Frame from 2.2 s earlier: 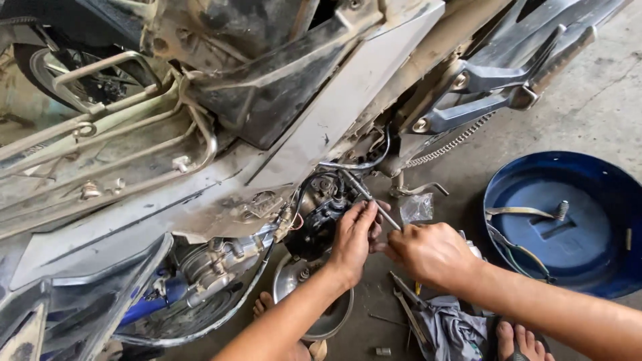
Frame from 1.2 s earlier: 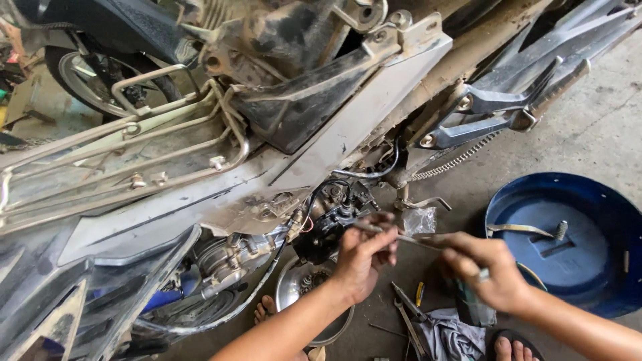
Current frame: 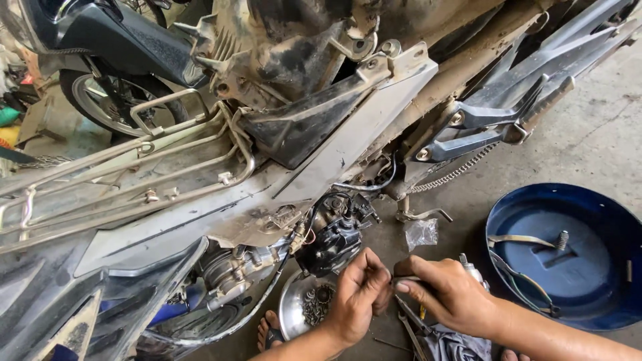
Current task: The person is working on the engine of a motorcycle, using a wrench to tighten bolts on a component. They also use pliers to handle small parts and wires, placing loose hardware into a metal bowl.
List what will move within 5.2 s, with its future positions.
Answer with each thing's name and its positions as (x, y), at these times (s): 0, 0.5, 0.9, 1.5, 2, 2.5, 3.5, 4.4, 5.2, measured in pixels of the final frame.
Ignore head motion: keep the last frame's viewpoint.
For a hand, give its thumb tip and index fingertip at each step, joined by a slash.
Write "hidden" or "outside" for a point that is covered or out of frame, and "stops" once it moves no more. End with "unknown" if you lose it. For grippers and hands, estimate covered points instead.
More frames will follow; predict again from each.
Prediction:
L-shaped metal socket wrench: (403, 281) (396, 287) (376, 253) (354, 244) (349, 243) (351, 238) hidden (358, 237) (357, 233)
left hand: (384, 271)/(381, 282) (393, 270)/(393, 287) (344, 235)/(383, 244) (347, 253)/(348, 250) (336, 256)/(333, 257) (341, 243)/(340, 240) (438, 194)/(429, 184) (333, 249)/(345, 256) (339, 253)/(346, 263)
right hand: (402, 288)/(401, 284) (400, 305)/(401, 285) (390, 259)/(388, 256) (371, 205)/(375, 223) (366, 206)/(375, 220) (365, 205)/(377, 220) (374, 209)/(379, 225) (370, 205)/(380, 225) (367, 204)/(372, 218)

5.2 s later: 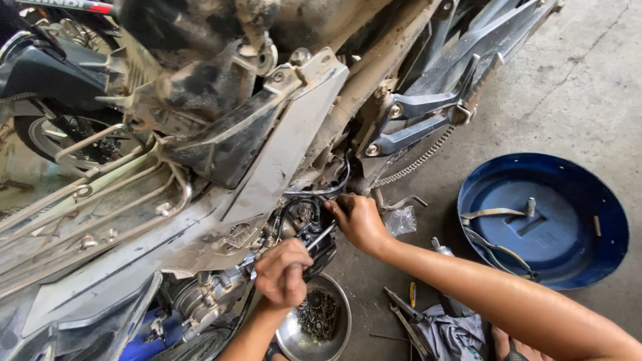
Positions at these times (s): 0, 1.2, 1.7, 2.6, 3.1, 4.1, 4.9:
L-shaped metal socket wrench: (320, 238) (320, 227) (322, 224) (333, 214) (341, 211) (355, 297) (396, 336)
left hand: (299, 263)/(310, 271) (301, 222)/(305, 236) (298, 219)/(301, 250) (339, 214)/(328, 228) (340, 202)/(331, 226) outside outside
right hand: (329, 206)/(337, 219) (334, 198)/(344, 219) (337, 196)/(338, 210) (345, 193)/(345, 208) (344, 194)/(346, 212) (362, 309)/(368, 298) (287, 274)/(288, 237)

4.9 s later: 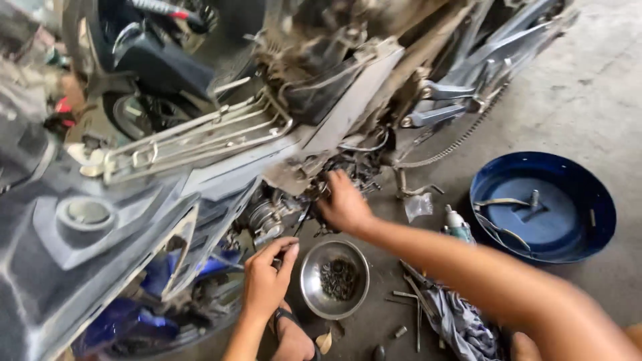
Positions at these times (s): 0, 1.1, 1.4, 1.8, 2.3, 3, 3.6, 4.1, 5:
gray plastic side panel: (336, 125) (336, 125) (311, 113) (311, 109) (305, 103) (294, 107) (288, 101) (281, 101) (305, 97)
left hand: (295, 250)/(295, 241) (298, 187)/(307, 176) (288, 184)/(297, 182) (291, 178)/(292, 173) (276, 174)/(287, 174) (268, 183)/(278, 182) (263, 191)/(274, 183) (257, 195)/(270, 188) (280, 182)/(286, 178)
right hand: (325, 203)/(329, 174) (316, 154)/(319, 144) (323, 148)/(321, 142) (328, 148)/(326, 141) (340, 165)/(341, 156) (324, 178)/(322, 159) (328, 170)/(314, 162) (330, 153)/(333, 141) (330, 156)/(323, 144)

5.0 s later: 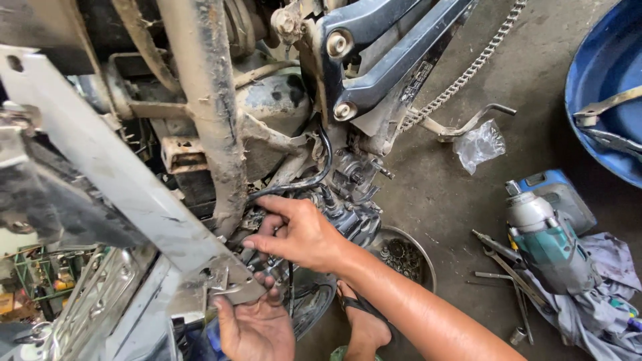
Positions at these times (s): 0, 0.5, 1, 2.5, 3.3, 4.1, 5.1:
gray plastic side panel: (140, 206) (175, 207) (186, 199) (173, 200) (177, 197) (179, 197) (183, 196)
white wire connector with black cable: hidden hidden (265, 233) hidden (291, 258) (267, 227) (259, 230)
left hand: (215, 302)/(235, 271) (240, 287)/(255, 271) (267, 280)/(263, 251) (294, 255)/(247, 232) (283, 274)/(256, 228) (282, 264)/(248, 231) (284, 266)/(254, 229)
right hand: (253, 247)/(254, 207) (265, 222)/(252, 217) (258, 227)/(263, 195) (274, 194)/(256, 219) (301, 282)/(278, 245) (277, 234)/(268, 214) (271, 232)/(260, 221)

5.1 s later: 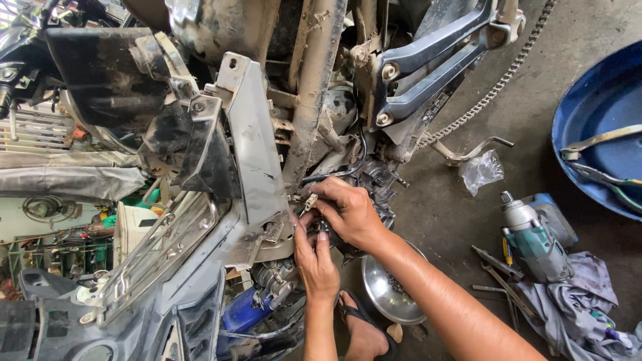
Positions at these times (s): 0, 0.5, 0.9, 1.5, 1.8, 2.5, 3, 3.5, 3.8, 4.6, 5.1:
gray plastic side panel: (259, 170) (259, 169) (258, 172) (258, 170) (258, 171) (262, 169) (263, 174) (263, 176) (262, 180) (267, 180) (268, 182)
white wire connector with black cable: (310, 202) (315, 202) (316, 200) (312, 206) (304, 194) (295, 200) (296, 203) (320, 193) (306, 196) (317, 201) (323, 202)
left hand: (322, 237)/(298, 209) (323, 235)/(299, 212) (324, 236)/(298, 210) (325, 236)/(300, 212) (324, 236)/(302, 211) (333, 235)/(311, 215) (333, 239)/(307, 220) (330, 245)/(312, 221) (323, 236)/(308, 211) (301, 232)/(314, 224) (278, 246)/(304, 242)
right hand: (318, 205)/(311, 194) (324, 205)/(313, 194) (321, 204)/(312, 191) (320, 208)/(309, 197) (310, 202)/(306, 187) (301, 211)/(299, 195) (298, 212)/(299, 205) (317, 204)/(312, 177) (313, 211)/(303, 185) (304, 207)/(308, 194) (310, 208)/(313, 195)

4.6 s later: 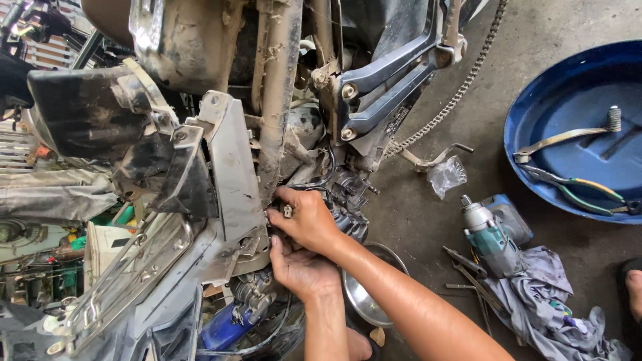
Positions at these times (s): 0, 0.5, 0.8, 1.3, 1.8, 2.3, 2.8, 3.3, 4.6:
white wire connector with black cable: (287, 211) (293, 211) (297, 213) (304, 211) (284, 204) (273, 212) (271, 213) (266, 215) hidden
left hand: (273, 242)/(286, 234) (250, 257)/(277, 251) (243, 265)/(275, 215) (232, 259)/(279, 230) (229, 265)/(273, 225) (229, 256)/(277, 243) (231, 257)/(274, 238) (227, 252)/(273, 240) (277, 261)/(298, 251)
right hand: (274, 216)/(278, 204) (280, 217)/(283, 205) (281, 216)/(279, 201) (285, 220)/(283, 194) (291, 217)/(293, 204) (286, 221)/(286, 213) (284, 221)/(283, 214) (274, 218)/(277, 218) (263, 214)/(268, 206)

